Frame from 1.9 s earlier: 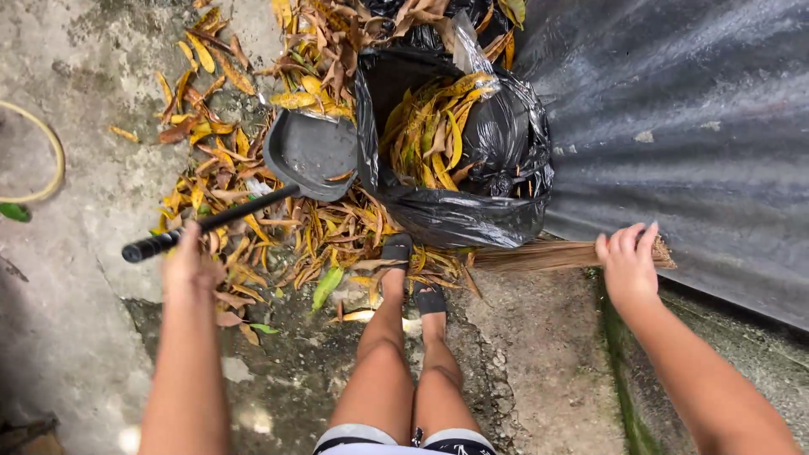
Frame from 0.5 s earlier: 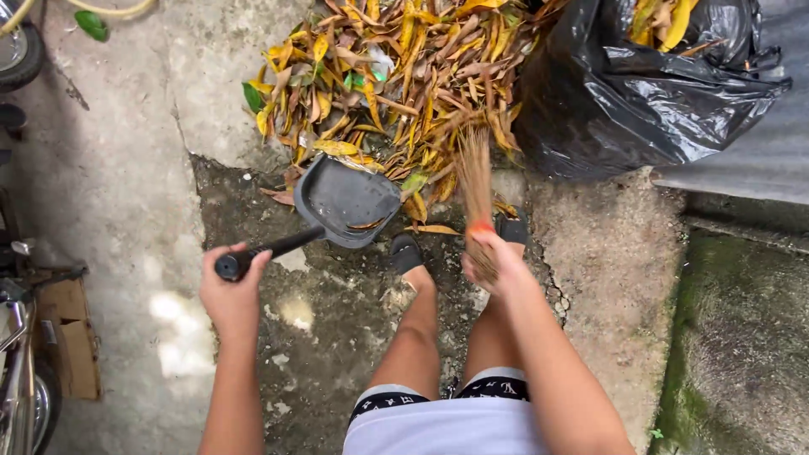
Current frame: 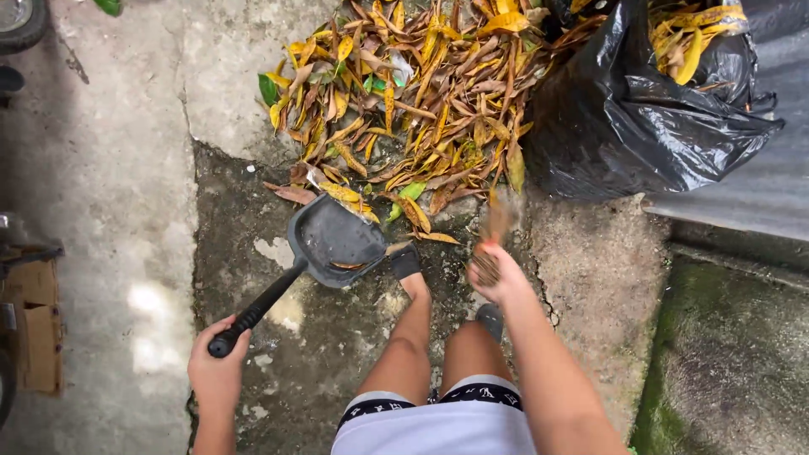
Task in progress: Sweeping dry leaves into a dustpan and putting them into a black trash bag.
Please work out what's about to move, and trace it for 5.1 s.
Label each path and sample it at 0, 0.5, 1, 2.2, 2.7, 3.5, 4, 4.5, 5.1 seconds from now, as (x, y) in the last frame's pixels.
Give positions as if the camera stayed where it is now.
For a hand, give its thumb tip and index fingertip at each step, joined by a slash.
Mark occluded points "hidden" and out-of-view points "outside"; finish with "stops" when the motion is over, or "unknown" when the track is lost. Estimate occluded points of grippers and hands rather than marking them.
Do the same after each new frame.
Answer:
long-handled dark gray dustpan: (332, 243) (317, 254) (307, 274) (304, 299) (298, 308) (307, 271) (329, 220) (344, 226) (354, 225)
stick broom with red and yellow band: (496, 231) (497, 289) (421, 212) (357, 260) (454, 259) (436, 252) (549, 187) (598, 293) (581, 285)
left hand: (248, 329)/(231, 321) (241, 354)/(226, 349) (247, 379)/(232, 375) (289, 415)/(274, 418) outside outside (269, 346)/(249, 350) (274, 278)/(256, 273) (295, 269)/(278, 269)
right hand: (486, 245)/(484, 253) (490, 305)/(485, 311) (420, 256)/(415, 263) (387, 277)/(384, 267) (514, 287)/(499, 260) (472, 275)/(465, 261) (632, 240)/(607, 200) (621, 355)/(628, 327) (594, 293)/(582, 298)

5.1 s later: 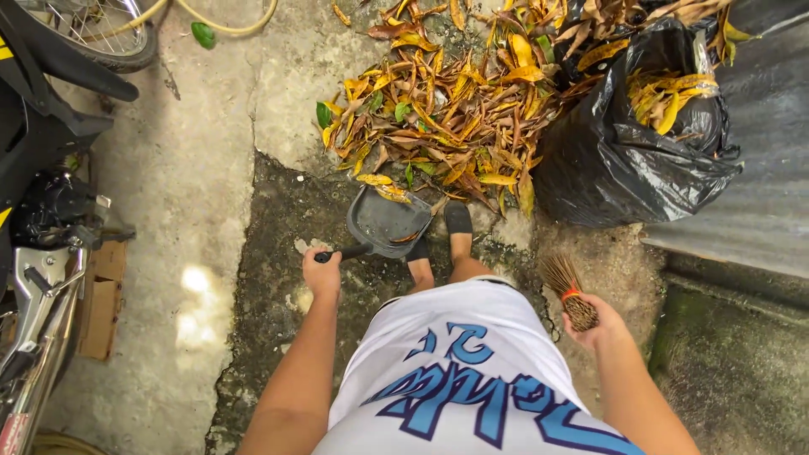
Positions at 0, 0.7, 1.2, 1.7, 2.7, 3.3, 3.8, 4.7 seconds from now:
long-handled dark gray dustpan: (387, 222) (387, 177) (390, 143) (383, 151) (379, 162) (375, 170) (386, 138) (411, 152)
stick broom with red and yellow band: (568, 288) (483, 171) (518, 152) (450, 161) (436, 75) (429, 165) (467, 148) (612, 248)
pile of dry leaves: (430, 126) (430, 126) (430, 126) (413, 106) (398, 124) (387, 143) (399, 120) (414, 129)
left hand: (338, 252)/(326, 251) (354, 221)/(342, 217) (380, 189)/(368, 185) (380, 206)/(368, 201) (393, 191)/(381, 188) (371, 195)/(357, 196) (319, 199)/(309, 193) (299, 208)/(289, 202)
right hand: (578, 295)/(568, 300) (486, 182)/(480, 187) (524, 184)/(521, 178) (464, 191)/(461, 186) (456, 107)/(459, 98) (452, 211)/(458, 190) (493, 229)/(505, 193) (678, 338)/(685, 287)

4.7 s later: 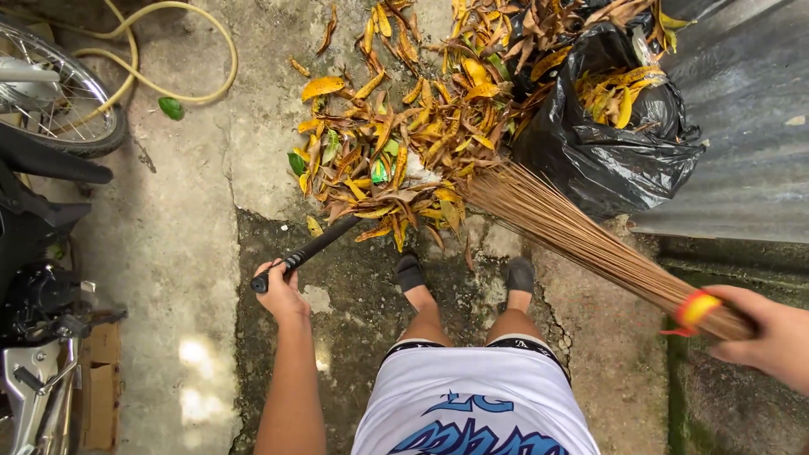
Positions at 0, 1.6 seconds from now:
long-handled dark gray dustpan: (383, 190) (437, 92)
stick broom with red and yellow band: (600, 250) (704, 223)
pile of dry leaves: (386, 164) (445, 58)
left hand: (280, 266)/(269, 262) (215, 323)/(222, 306)
right hand: (687, 332)/(682, 278) (635, 204)/(625, 195)

